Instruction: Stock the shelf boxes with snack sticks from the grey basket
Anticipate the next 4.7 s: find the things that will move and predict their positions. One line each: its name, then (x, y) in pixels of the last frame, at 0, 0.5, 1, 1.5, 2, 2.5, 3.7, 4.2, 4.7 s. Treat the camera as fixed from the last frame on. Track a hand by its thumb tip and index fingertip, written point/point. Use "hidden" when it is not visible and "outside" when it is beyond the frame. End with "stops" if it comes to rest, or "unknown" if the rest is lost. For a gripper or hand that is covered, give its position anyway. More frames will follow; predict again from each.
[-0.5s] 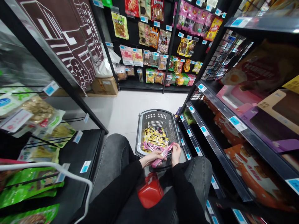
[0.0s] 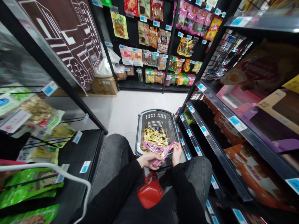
pink snack sticks: (164, 155) (164, 155) (167, 155) (166, 155) (161, 149) (154, 153) (161, 162) (158, 151) (162, 163)
left hand: (163, 160)/(163, 159) (162, 161)/(162, 158) (162, 161)/(163, 161) (161, 163)/(163, 161) (154, 151)/(154, 149) (148, 145)/(151, 141) (157, 145)/(158, 149) (156, 144)/(156, 148) (159, 144)/(158, 146)

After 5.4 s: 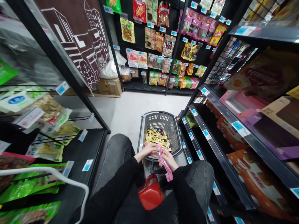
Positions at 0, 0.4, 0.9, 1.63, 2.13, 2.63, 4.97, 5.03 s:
pink snack sticks: (165, 164) (164, 159) (162, 150) (167, 148) (164, 155) (168, 153) hidden hidden
left hand: (161, 149)/(162, 150) (160, 150)/(159, 147) (159, 145)/(157, 144) (162, 148)/(161, 146) (168, 158)/(166, 158) (170, 155)/(169, 159) (158, 158)/(160, 159) (158, 158)/(160, 159)
right hand: (160, 153)/(160, 155) (159, 156)/(160, 157) (165, 156)/(164, 155) (177, 147)/(178, 146) (168, 151)/(173, 146) (172, 149)/(174, 149) unknown

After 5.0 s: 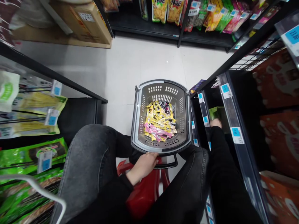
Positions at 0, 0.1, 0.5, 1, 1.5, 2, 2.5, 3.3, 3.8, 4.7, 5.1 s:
green snack stick: hidden hidden hidden (203, 128) (170, 142) (166, 147) (169, 146) (161, 156) (156, 141) (165, 148) (163, 152)
left hand: (156, 160)/(158, 157) (155, 160)/(158, 157) (156, 160)/(157, 158) (162, 160)/(163, 155) (158, 172)/(159, 158) (163, 177)/(163, 169) (162, 168)/(160, 167) (165, 179)/(162, 178) (158, 161)/(154, 148) (158, 170)/(157, 163) (159, 174)/(160, 166)

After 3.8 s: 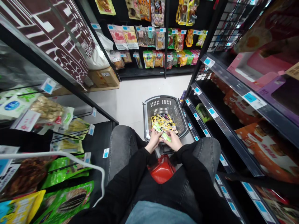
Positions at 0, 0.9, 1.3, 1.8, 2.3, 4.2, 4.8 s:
green snack stick: (162, 133) (169, 135) (168, 139) (169, 140) (169, 149) (164, 127) (164, 127)
left hand: (164, 131)/(160, 127) (165, 135)/(164, 135) (166, 138)/(166, 137) (169, 141)/(166, 144) (174, 143)/(170, 146) (162, 138)/(162, 138) (161, 145)/(161, 144)
right hand: (165, 140)/(165, 132) (179, 133)/(178, 134) (177, 135)/(178, 133) (178, 133)/(179, 130) (173, 133)/(172, 134) (201, 114)/(201, 113) (200, 114)/(201, 117)

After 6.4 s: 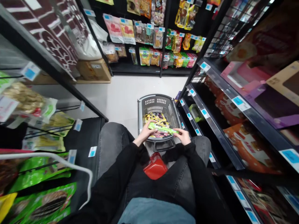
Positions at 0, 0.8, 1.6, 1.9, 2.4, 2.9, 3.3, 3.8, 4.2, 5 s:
green snack stick: (164, 129) (163, 134) (165, 132) (164, 133) (164, 136) (166, 137) (161, 141) (165, 137) stops
left hand: (157, 130)/(156, 124) (158, 133)/(154, 133) (160, 132)/(160, 130) (162, 134)/(161, 133) (162, 136)/(162, 135) (163, 137)/(162, 138) (159, 141)/(156, 146) (160, 136)/(158, 141) (163, 136)/(164, 135) (166, 137)/(166, 135)
right hand: (173, 133)/(171, 130) (173, 134)/(171, 134) (176, 132)/(173, 133) (175, 132)/(173, 134) (174, 131)/(174, 132) (171, 136)/(170, 137) (170, 141)/(167, 141) (171, 138)/(168, 134) (172, 134)/(171, 130) (170, 133)/(171, 133)

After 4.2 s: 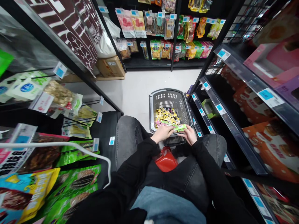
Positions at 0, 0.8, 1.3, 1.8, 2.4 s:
green snack stick: (178, 128) (177, 130) (175, 136) (175, 140) (181, 136)
left hand: (174, 131)/(175, 129) (177, 132)/(176, 130) (180, 135)/(179, 135) (180, 138)/(178, 138) (176, 148)/(179, 144)
right hand: (183, 129)/(182, 125) (181, 128)/(182, 128) (183, 127)/(181, 128) (180, 130)/(182, 130) (187, 126)/(188, 124)

